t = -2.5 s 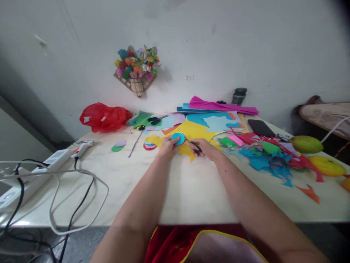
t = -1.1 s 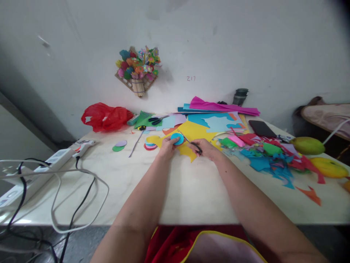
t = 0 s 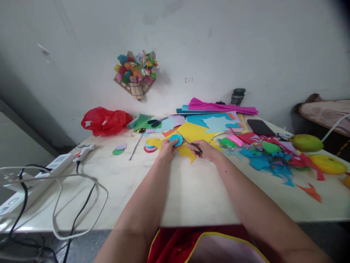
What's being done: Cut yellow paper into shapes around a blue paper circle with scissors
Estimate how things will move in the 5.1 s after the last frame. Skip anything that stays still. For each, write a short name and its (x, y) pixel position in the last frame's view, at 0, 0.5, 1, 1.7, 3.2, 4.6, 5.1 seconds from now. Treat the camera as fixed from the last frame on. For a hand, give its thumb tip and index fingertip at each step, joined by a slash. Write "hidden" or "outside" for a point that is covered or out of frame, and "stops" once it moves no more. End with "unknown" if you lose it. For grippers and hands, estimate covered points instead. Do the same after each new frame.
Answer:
yellow paper circle: hidden hidden hidden hidden hidden (174, 144) (181, 147)
left hand: (181, 138)/(179, 138) (181, 138)/(179, 138) (180, 138)/(178, 137) (179, 137)/(177, 137) (180, 138)/(178, 137) (178, 135)/(175, 139) (187, 142)/(180, 143)
right hand: (183, 148)/(191, 150) (183, 147)/(191, 150) (183, 148)/(192, 150) (183, 148)/(191, 150) (184, 148)/(192, 150) (191, 147)/(194, 146) (192, 149)/(191, 148)

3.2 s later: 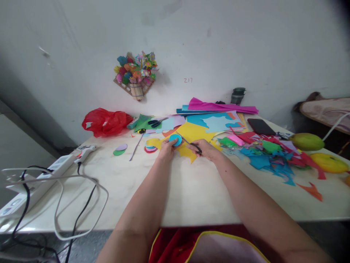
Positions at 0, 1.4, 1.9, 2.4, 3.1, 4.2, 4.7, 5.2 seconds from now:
black-handled scissors: (194, 148) (194, 142) (195, 151) (213, 152) stops
blue paper circle: (176, 140) (174, 137) (181, 141) (189, 143) (189, 143) (192, 145) stops
yellow paper circle: hidden (174, 144) (181, 147) (178, 143) (147, 146) stops
left hand: (180, 138)/(178, 137) (178, 135)/(175, 139) (187, 142)/(180, 143) (186, 140)/(179, 145) (164, 140)/(162, 136) (171, 144)/(169, 143) (174, 144)/(168, 141) (186, 142)/(184, 140)
right hand: (184, 148)/(192, 150) (191, 147)/(194, 146) (192, 149)/(191, 148) (186, 137)/(194, 145) (192, 141)/(194, 146) (195, 142)/(195, 146) stops

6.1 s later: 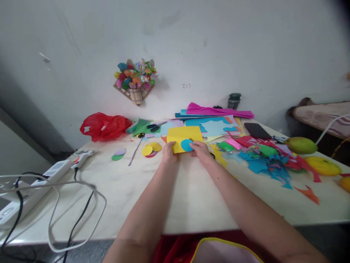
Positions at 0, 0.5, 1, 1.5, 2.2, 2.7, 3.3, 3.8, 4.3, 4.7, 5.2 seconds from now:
blue paper circle: (187, 145) (194, 140) (187, 145) (186, 145) (186, 147) (183, 144) (187, 146) stops
left hand: (175, 142)/(174, 137) (181, 139)/(179, 135) (179, 138)/(178, 134) (180, 141)/(180, 136) (187, 143)/(185, 139) (183, 141)/(181, 139) (186, 142)/(184, 140) (184, 141)/(184, 137) (185, 141)/(184, 139) (187, 143)/(185, 141) (188, 143)/(184, 141)
right hand: (187, 143)/(191, 147) (194, 137)/(197, 142) (186, 140)/(190, 146) (185, 140)/(190, 145) (185, 143)/(190, 146) (186, 139)/(191, 145) (182, 143)/(189, 148) (182, 143)/(189, 147) (181, 144)/(189, 148) (182, 145)/(190, 149) (184, 143)/(190, 148)

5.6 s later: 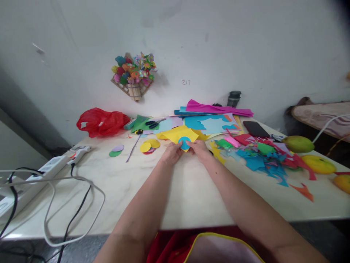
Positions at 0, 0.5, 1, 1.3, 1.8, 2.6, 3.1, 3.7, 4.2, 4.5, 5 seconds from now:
black-handled scissors: (211, 153) (211, 153) (211, 153) (211, 153) (211, 153) (211, 153) (211, 153) (211, 153) (198, 148) (199, 149) (192, 146)
blue paper circle: (185, 143) (185, 142) (185, 143) (185, 143) (185, 143) (185, 143) (184, 143) (177, 141) (174, 141) (173, 139) (170, 137)
yellow paper sheet: (180, 134) (181, 133) (181, 133) (181, 133) (181, 133) (181, 133) (180, 133) (180, 132) (179, 130) (179, 128) (175, 126)
left hand: (185, 140)/(183, 137) (185, 138)/(184, 140) (187, 141)/(183, 143) (187, 142)/(183, 143) (187, 142)/(183, 143) (186, 144)/(184, 144) (187, 139)/(183, 139) (180, 136)/(177, 136) (177, 136)/(173, 135) (175, 134)/(171, 133) (171, 132)/(168, 134)
right hand: (182, 141)/(189, 145) (182, 139)/(189, 145) (183, 141)/(189, 145) (183, 141)/(190, 145) (183, 141)/(190, 146) (183, 140)/(191, 146) (181, 139)/(188, 146) (200, 146)/(200, 145) (202, 152)/(199, 149) (199, 153)/(198, 152) (185, 149)/(191, 151)

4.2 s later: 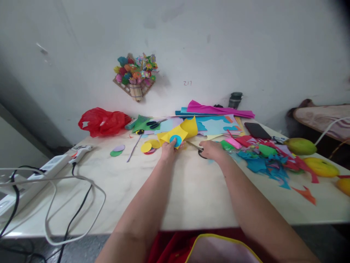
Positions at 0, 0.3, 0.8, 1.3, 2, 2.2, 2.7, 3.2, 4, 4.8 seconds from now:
black-handled scissors: (199, 149) (200, 150) (194, 147) (188, 148) stops
left hand: (178, 136)/(175, 135) (176, 135)/(173, 133) (172, 132)/(169, 134) stops
right hand: (203, 153)/(200, 150) (200, 154)/(199, 153) (186, 150)/(193, 152) (178, 150)/(186, 153) (176, 147)/(184, 153) (176, 146)/(184, 153) (176, 146)/(184, 152) (177, 147)/(184, 152) (175, 148)/(185, 152) (181, 151)/(185, 152)

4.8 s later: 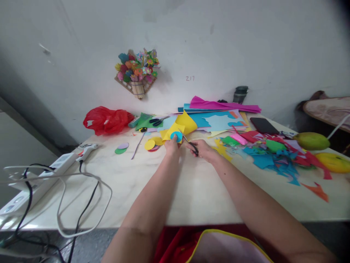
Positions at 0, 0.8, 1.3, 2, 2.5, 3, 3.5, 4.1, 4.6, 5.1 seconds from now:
right hand: (185, 147)/(189, 149) (184, 146)/(190, 148) (184, 147)/(190, 149) (186, 146)/(190, 149) (184, 146)/(191, 149) (183, 144)/(191, 147) (185, 146)/(193, 148) (187, 146)/(194, 148) stops

